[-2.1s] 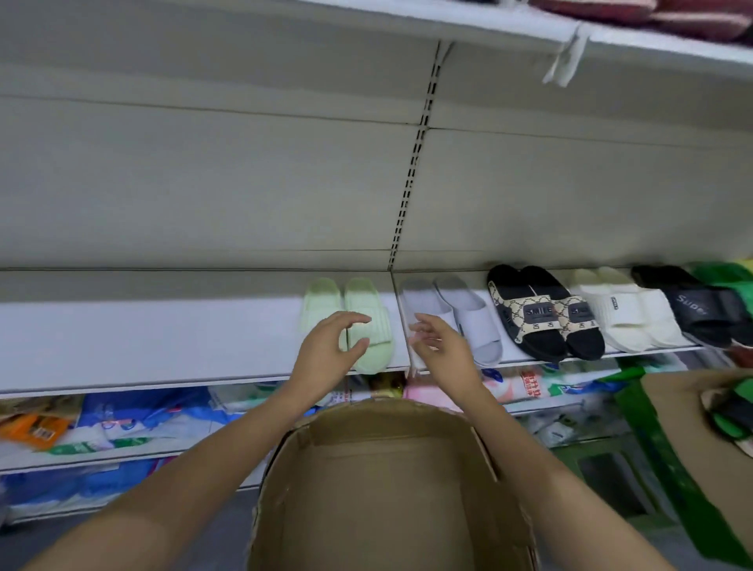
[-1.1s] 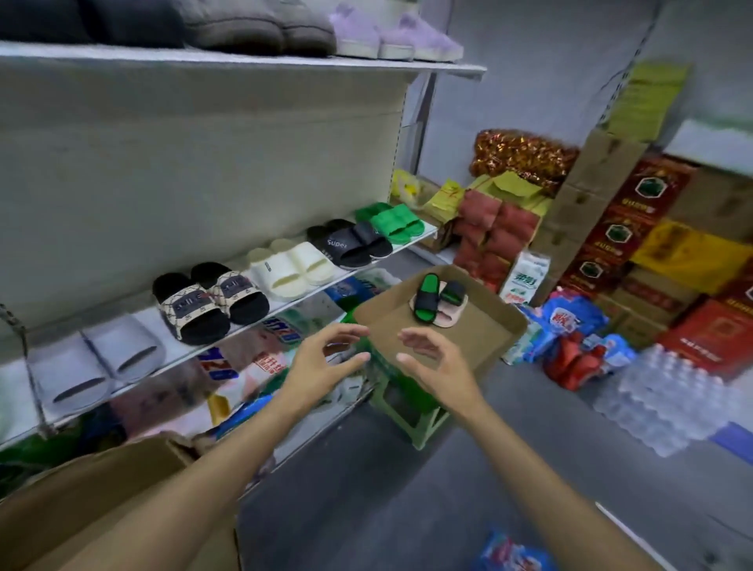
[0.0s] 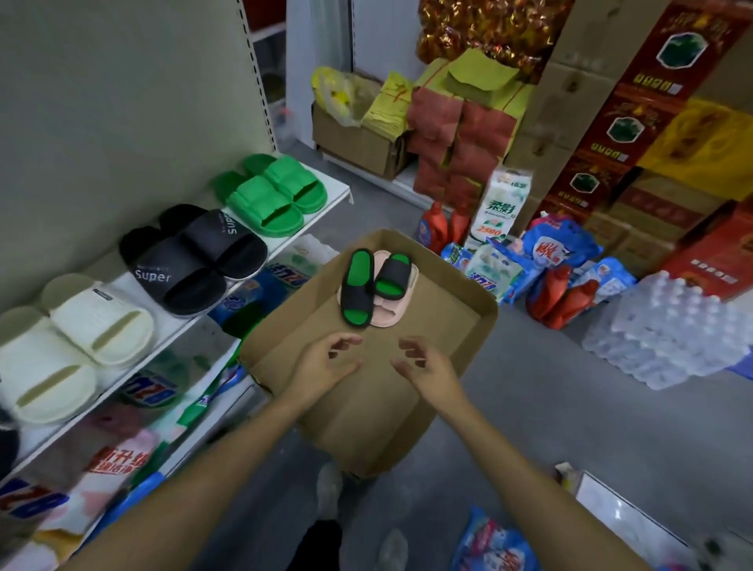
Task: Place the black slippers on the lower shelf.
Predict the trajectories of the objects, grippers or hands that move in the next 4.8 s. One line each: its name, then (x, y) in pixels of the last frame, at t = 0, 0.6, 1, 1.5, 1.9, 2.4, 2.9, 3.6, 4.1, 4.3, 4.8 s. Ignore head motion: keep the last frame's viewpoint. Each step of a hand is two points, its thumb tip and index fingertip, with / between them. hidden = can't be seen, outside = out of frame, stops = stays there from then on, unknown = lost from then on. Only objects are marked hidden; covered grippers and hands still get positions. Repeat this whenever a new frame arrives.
black slippers with green insoles: (375, 283) (375, 285) (378, 288) (377, 289) (381, 274) (339, 307) (129, 474) outside hidden hidden hidden
left hand: (362, 361)/(362, 340) (361, 302)/(349, 289) (360, 302)/(353, 284) (358, 276)/(351, 272) (357, 274)/(350, 267) (306, 340)/(265, 298) (44, 539)/outside unknown
right hand: (392, 362)/(398, 343) (395, 285)/(411, 285) (394, 293)/(411, 279) (401, 306)/(409, 286) (408, 286)/(416, 268) (389, 333)/(392, 281) (141, 540)/(213, 406) outside unknown

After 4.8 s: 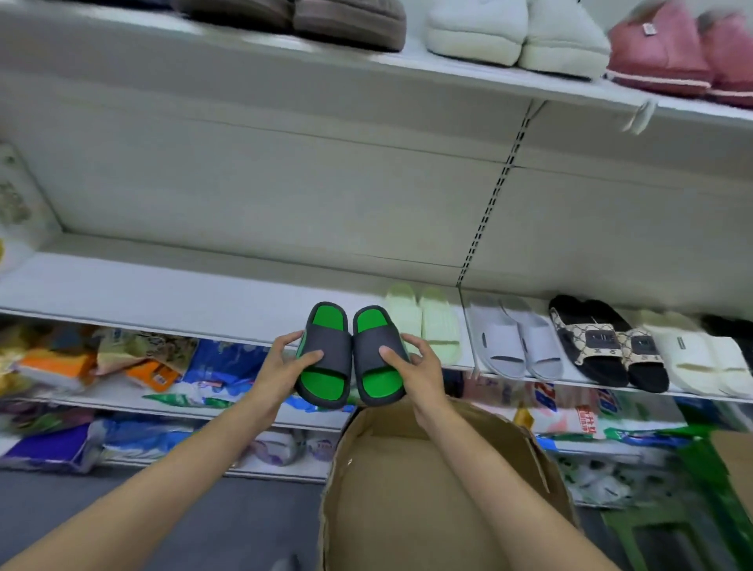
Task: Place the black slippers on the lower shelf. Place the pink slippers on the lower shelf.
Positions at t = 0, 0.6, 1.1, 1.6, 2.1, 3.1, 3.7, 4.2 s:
black slippers with green insoles: (352, 354) (322, 324) (323, 316) (322, 308) stops
left hand: (321, 355)/(306, 336) (292, 314)/(284, 302) (296, 313)/(289, 289) (292, 300)/(292, 281) (410, 326)/(420, 311) outside outside outside
right hand: (382, 350)/(399, 336) (336, 314)/(358, 311) (338, 312)/(349, 305) (353, 303)/(362, 294) (452, 355)/(460, 333) outside outside outside

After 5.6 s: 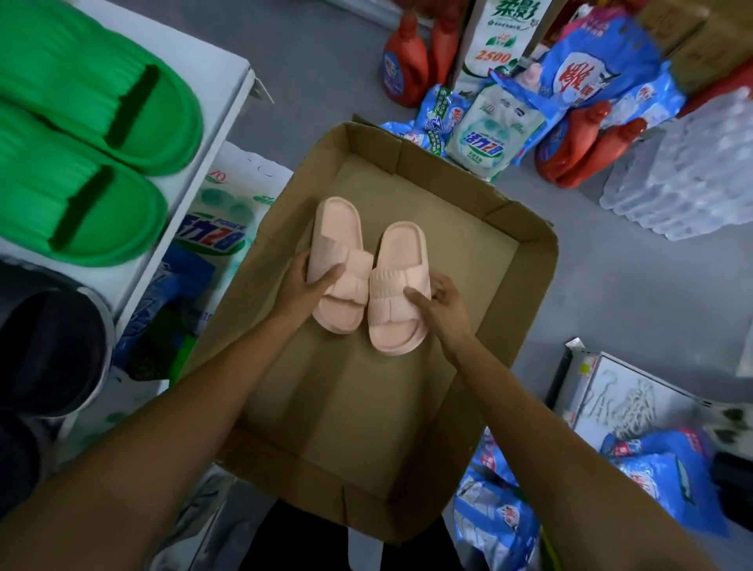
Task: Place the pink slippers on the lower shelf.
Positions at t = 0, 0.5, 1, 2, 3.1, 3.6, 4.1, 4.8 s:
pink slippers: (368, 277) (361, 342) outside outside hidden outside outside outside
left hand: (344, 267)/(321, 253) (301, 360)/(292, 343) outside unknown
right hand: (408, 292)/(422, 276) (432, 357)/(441, 331) outside unknown

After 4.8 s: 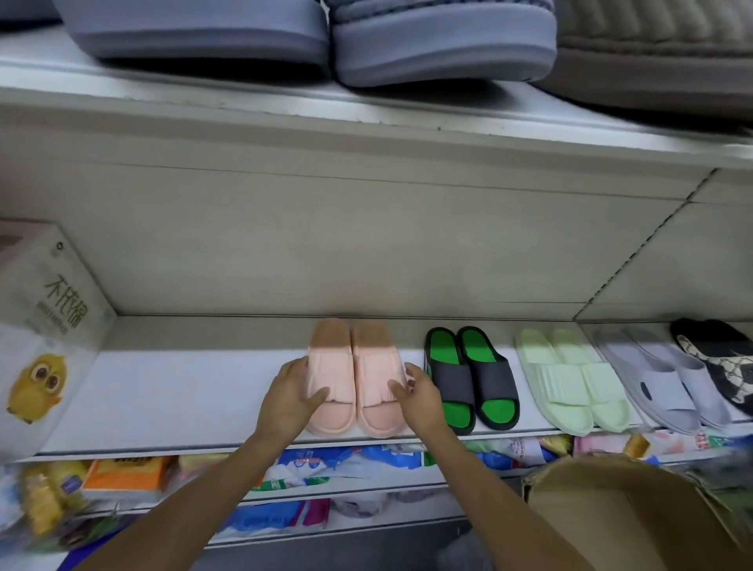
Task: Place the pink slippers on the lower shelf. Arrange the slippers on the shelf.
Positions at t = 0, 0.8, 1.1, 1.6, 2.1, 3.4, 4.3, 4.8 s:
pink slippers: (355, 377) (343, 365) (343, 365) hidden hidden hidden hidden hidden
left hand: (324, 393)/(308, 362) (731, 480)/(741, 442) outside outside outside outside outside outside
right hand: (393, 384)/(406, 367) outside outside outside outside outside outside outside

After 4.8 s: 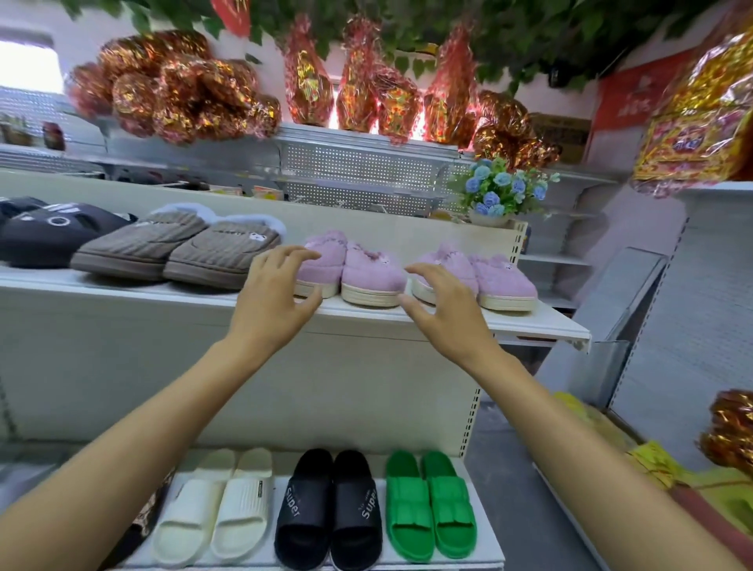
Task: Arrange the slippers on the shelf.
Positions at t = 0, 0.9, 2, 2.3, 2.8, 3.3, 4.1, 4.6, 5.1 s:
gray-brown slippers with pale blue lining: (182, 247) (182, 247) (213, 245) (217, 245) (227, 246) (260, 247) stops
left hand: (316, 290)/(314, 260) (319, 284)/(308, 260) (139, 266)/(131, 230) (125, 261)/(124, 232) (95, 257)/(104, 223) outside outside outside outside
right hand: (402, 297)/(406, 272) (355, 288)/(372, 267) (176, 267)/(222, 246) (180, 271)/(216, 249) (176, 267)/(201, 244) outside/(23, 212) (4, 247)/(51, 214) outside outside

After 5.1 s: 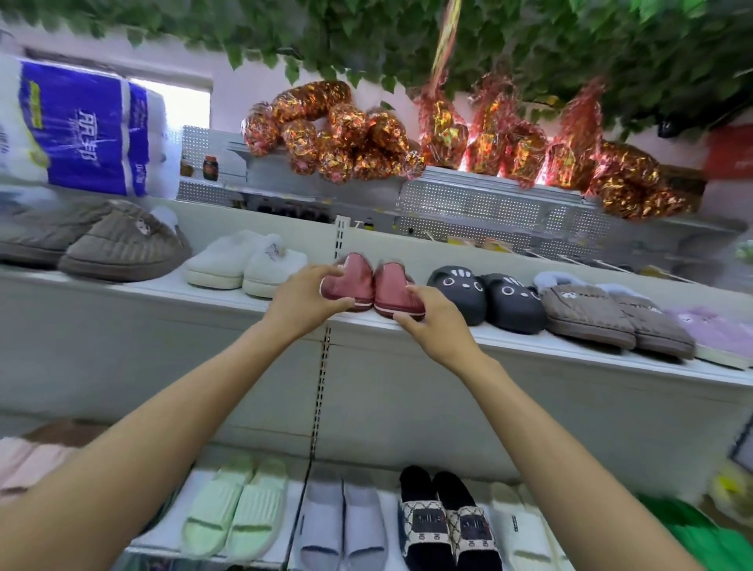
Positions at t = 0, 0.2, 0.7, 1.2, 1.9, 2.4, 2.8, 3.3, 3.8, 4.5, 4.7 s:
brown ribbed slippers: (94, 238) (94, 238) (94, 238) (94, 238) (94, 238) (94, 238) (94, 238) (94, 238) (85, 233) (59, 229) (29, 225)
left hand: (354, 302)/(343, 274) (361, 302)/(343, 270) (359, 299)/(342, 265) (304, 274)/(303, 248) (206, 278)/(209, 242) (207, 281)/(211, 243) (210, 276)/(208, 244) (20, 238)/(15, 206) (21, 244)/(32, 210) (13, 243)/(23, 222) outside
right hand: (396, 315)/(406, 288) (392, 313)/(403, 284) (384, 306)/(401, 278) (367, 299)/(378, 273) (237, 285)/(272, 264) (234, 288)/(265, 261) (239, 286)/(264, 257) (54, 254)/(101, 228) (64, 251)/(117, 235) (55, 252)/(110, 237) (45, 249)/(61, 227)

